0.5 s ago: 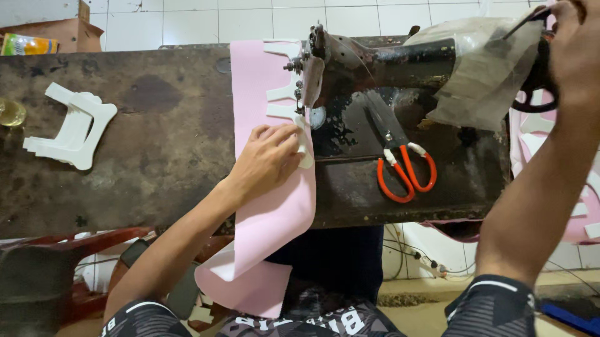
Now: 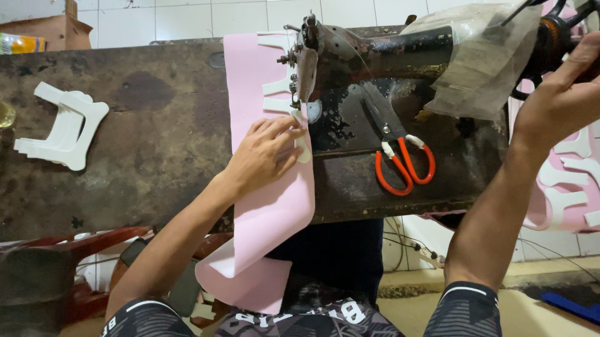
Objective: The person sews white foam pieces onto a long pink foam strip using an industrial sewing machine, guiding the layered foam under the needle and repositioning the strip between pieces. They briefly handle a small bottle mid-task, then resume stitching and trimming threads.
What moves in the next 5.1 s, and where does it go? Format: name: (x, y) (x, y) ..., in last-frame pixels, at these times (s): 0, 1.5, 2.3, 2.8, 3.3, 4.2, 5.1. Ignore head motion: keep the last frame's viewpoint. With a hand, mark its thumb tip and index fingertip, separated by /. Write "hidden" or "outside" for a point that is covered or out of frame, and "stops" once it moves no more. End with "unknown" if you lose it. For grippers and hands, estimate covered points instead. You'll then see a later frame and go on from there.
long pink foam strip: (274, 201) (277, 192) (265, 188) (262, 185) (247, 178) (285, 170) (302, 163)
white foam piece: (301, 139) (302, 134) (298, 126) (299, 118) (291, 102) (275, 76) (265, 77)
left hand: (300, 154)/(303, 135) (303, 149)/(298, 123) (295, 135)/(289, 121) (294, 125)/(291, 100) (286, 117)/(294, 107) (288, 122)/(285, 108) (285, 122)/(286, 110)
right hand: (593, 47)/(570, 58) (316, 129)/(309, 122) (317, 130)/(307, 122) (316, 129)/(310, 122) (327, 84)/(329, 73) (331, 98)/(333, 105) (502, 48)/(493, 44)

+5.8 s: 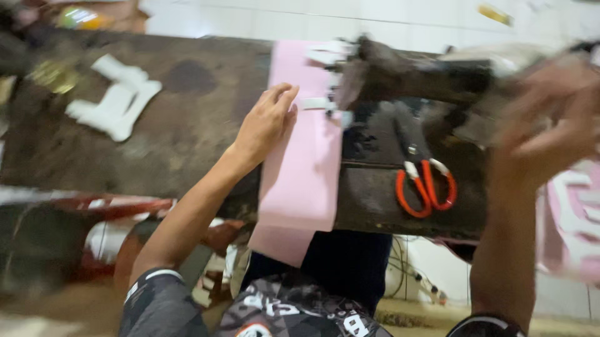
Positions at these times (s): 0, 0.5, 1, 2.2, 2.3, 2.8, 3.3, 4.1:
long pink foam strip: (300, 164) (301, 151) (300, 155) (291, 195) (293, 196) (291, 194) (246, 163) (235, 159)
white foam piece: (134, 103) (116, 94) (248, 113) (326, 151) (326, 152) (323, 152) (292, 134) (294, 132)
left hand: (293, 112)/(294, 87) (144, 119)/(120, 104) (246, 140)/(238, 127) (333, 143)/(325, 125) (338, 144)/(327, 124) (334, 142)/(329, 126) (308, 137)/(315, 124) (306, 137)/(313, 126)
right hand: (522, 88)/(517, 92) (376, 27)/(361, 0) (316, 181)/(328, 144) (324, 205)/(336, 157) (355, 187)/(366, 155) outside (368, 50)/(361, 39) (362, 102)/(362, 91)

